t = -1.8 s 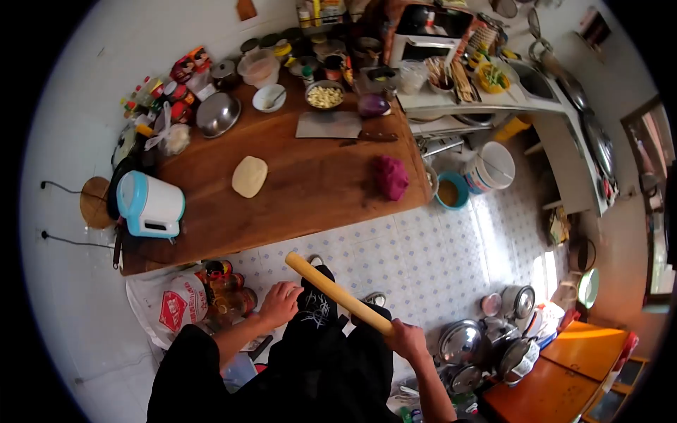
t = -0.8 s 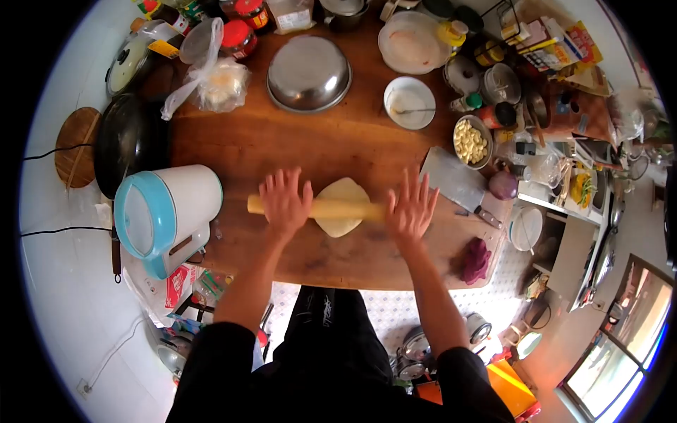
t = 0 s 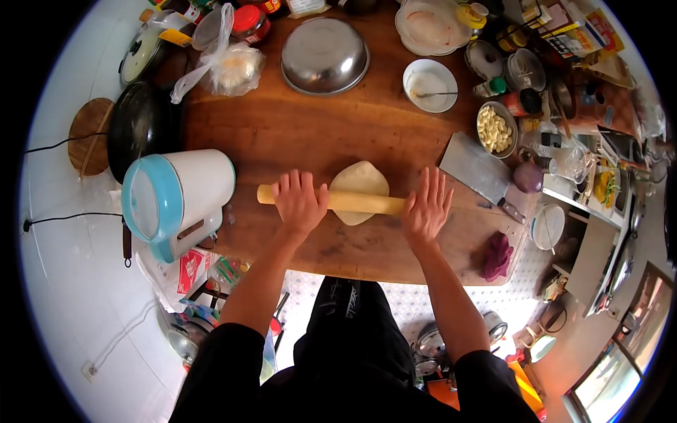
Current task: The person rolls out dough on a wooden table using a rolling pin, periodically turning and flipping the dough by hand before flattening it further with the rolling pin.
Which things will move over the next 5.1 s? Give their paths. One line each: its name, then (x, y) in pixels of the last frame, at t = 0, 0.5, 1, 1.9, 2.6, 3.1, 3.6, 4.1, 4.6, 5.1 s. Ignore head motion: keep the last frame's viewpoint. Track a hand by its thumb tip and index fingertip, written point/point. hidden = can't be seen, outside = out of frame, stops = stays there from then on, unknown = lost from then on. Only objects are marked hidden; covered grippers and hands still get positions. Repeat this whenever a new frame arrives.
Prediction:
wooden rolling pin: (349, 201) (348, 200) (353, 191) (354, 171) (355, 170) (358, 163) (354, 168) (354, 164) (352, 187) (351, 187)
left hand: (323, 182)/(309, 180) (317, 183)/(311, 182) (317, 173)/(313, 173) (317, 137)/(311, 147) (316, 137)/(311, 140) (317, 127)/(310, 105) (317, 140)/(308, 114) (309, 124)/(304, 118) (303, 163)/(299, 174) (303, 146)/(299, 151)
right hand: (413, 186)/(428, 162) (410, 185)/(424, 161) (409, 172)/(424, 149) (418, 133)/(424, 139) (412, 141)/(415, 155) (407, 132)/(431, 113) (402, 138)/(427, 122) (400, 142)/(410, 145) (404, 171)/(411, 180) (408, 161)/(418, 162)

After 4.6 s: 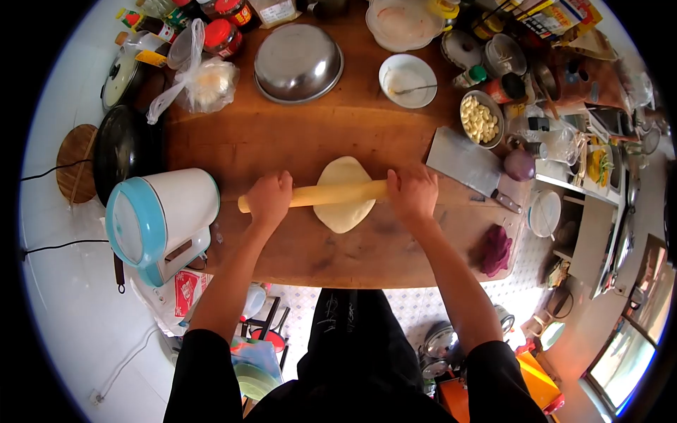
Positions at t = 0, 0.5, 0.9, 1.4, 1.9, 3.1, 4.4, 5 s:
wooden rolling pin: (336, 194) (335, 194) (337, 201) (336, 198) (334, 192) (336, 210) (332, 197) (333, 188)
left hand: (285, 174)/(282, 186) (283, 156)/(280, 162) (289, 170)/(285, 175) (293, 173)/(289, 170) (295, 172)/(287, 147) (289, 192)/(287, 193) (295, 184)/(288, 160) (296, 168)/(286, 149)
right hand: (389, 172)/(397, 180) (393, 161)/(403, 161) (393, 180)/(404, 178) (390, 175)/(396, 159) (385, 173)/(390, 152) (396, 189)/(401, 184) (388, 171)/(392, 149) (387, 161)/(389, 162)

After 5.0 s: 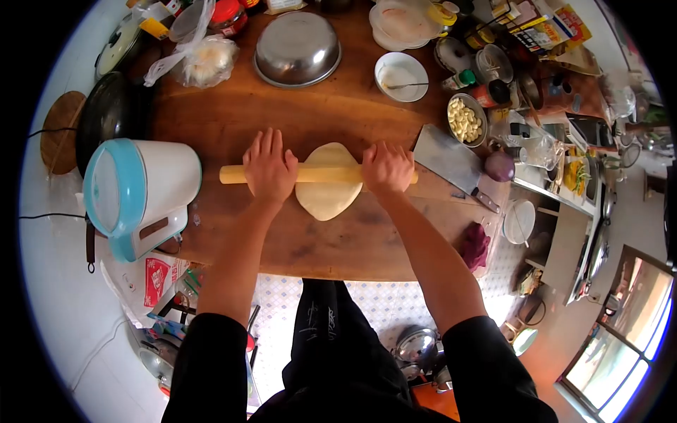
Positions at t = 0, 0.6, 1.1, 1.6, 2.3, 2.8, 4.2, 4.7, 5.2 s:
wooden rolling pin: (319, 173) (318, 177) (315, 199) (411, 208) (414, 205) (403, 188) (406, 198) (329, 215) (335, 189)
left hand: (285, 148)/(278, 129) (289, 163)/(282, 144) (276, 192)/(285, 168) (323, 186)/(308, 158) (319, 175)/(301, 161) (317, 176)/(306, 168) (309, 206)/(301, 188) (287, 188)/(281, 168) (290, 143)/(282, 142)
right hand: (375, 149)/(378, 151) (369, 154)/(373, 154) (369, 227)/(373, 210) (418, 269)/(430, 260) (404, 233)/(419, 215) (330, 158)/(327, 139) (408, 244)/(423, 224) (363, 228)/(356, 205) (391, 156)/(397, 152)

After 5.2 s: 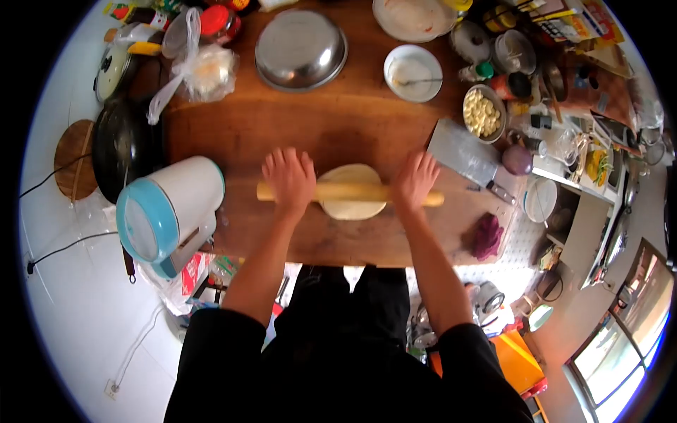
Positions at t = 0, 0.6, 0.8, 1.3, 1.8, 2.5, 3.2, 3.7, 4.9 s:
wooden rolling pin: (350, 192) (357, 216) (350, 203) (349, 195) (349, 186) (344, 214) (343, 210) (349, 196) (347, 188)
left hand: (303, 153)/(295, 152) (304, 208)/(297, 209) (304, 178)/(298, 180) (296, 163)/(289, 166) (296, 165)/(290, 167) (298, 197)/(294, 196) (299, 183)/(295, 159) (297, 177)/(292, 163) (285, 169)/(283, 168)
right hand: (403, 158)/(410, 154) (395, 199)/(404, 182) (395, 180)/(410, 160) (390, 157)/(404, 132) (392, 152)/(408, 129) (382, 210)/(398, 190) (377, 206)/(397, 187) (394, 167)/(400, 152) (403, 161)/(412, 162)

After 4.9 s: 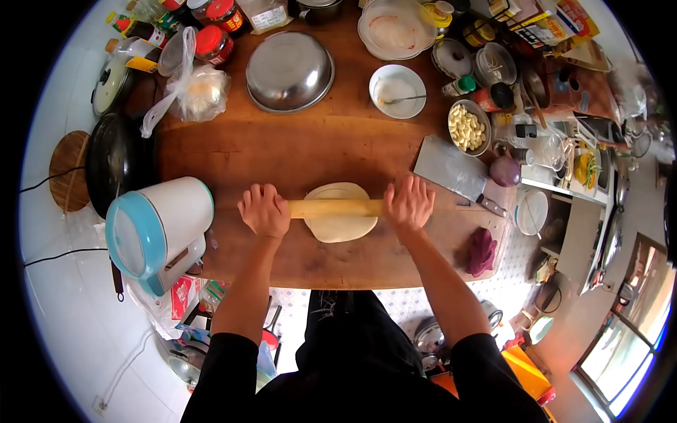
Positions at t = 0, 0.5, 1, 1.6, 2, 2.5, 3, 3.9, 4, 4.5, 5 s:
wooden rolling pin: (336, 208) (336, 203) (337, 200) (337, 183) (336, 201) (336, 201) (336, 196) (330, 217) (330, 216) (347, 222) (347, 195)
left hand: (274, 189)/(273, 188) (278, 178)/(275, 180) (274, 164)/(272, 176) (277, 142)/(274, 155) (278, 176)/(275, 176) (277, 182)/(273, 185) (277, 173)/(271, 155) (280, 213)/(268, 194) (280, 217)/(271, 197) (290, 214)/(289, 202) (289, 163)/(285, 166)
right hand: (391, 178)/(401, 179) (392, 175)/(397, 188) (395, 159)/(397, 175) (392, 140)/(396, 156) (390, 177)/(392, 174) (388, 177)/(391, 184) (385, 171)/(391, 168) (370, 227)/(376, 208) (372, 225)/(378, 210) (392, 210)/(399, 209) (392, 163)/(404, 164)

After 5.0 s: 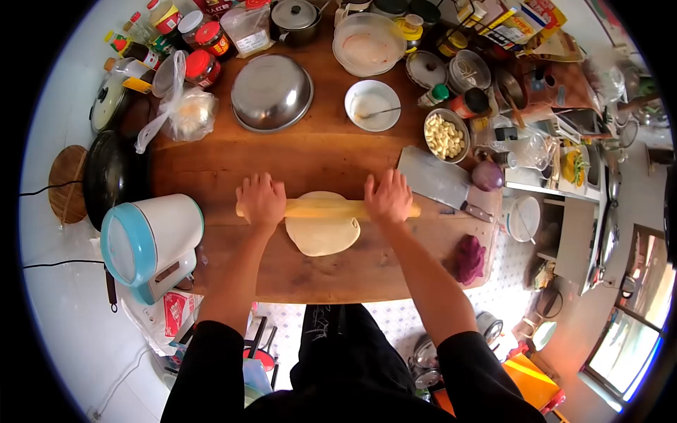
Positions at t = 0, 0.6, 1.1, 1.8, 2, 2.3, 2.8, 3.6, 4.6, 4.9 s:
wooden rolling pin: (328, 208) (328, 203) (327, 207) (326, 207) (325, 225) (327, 206) (324, 213) (323, 226) (320, 218) (319, 211)
left hand: (273, 180)/(269, 182) (272, 170)/(267, 183) (274, 170)/(268, 169) (276, 179)/(274, 159) (274, 213)/(269, 190) (277, 182)/(280, 163) (273, 192)/(269, 180) (271, 218)/(264, 202) (278, 212)/(273, 200) (276, 200)/(273, 196)
right hand: (371, 174)/(382, 175) (382, 166)/(386, 174) (379, 177)/(385, 179) (372, 184)/(383, 163) (366, 222)/(379, 200) (365, 197)/(375, 175) (366, 193)/(370, 204) (368, 210)/(369, 199) (361, 199)/(362, 196) (360, 191)/(364, 194)

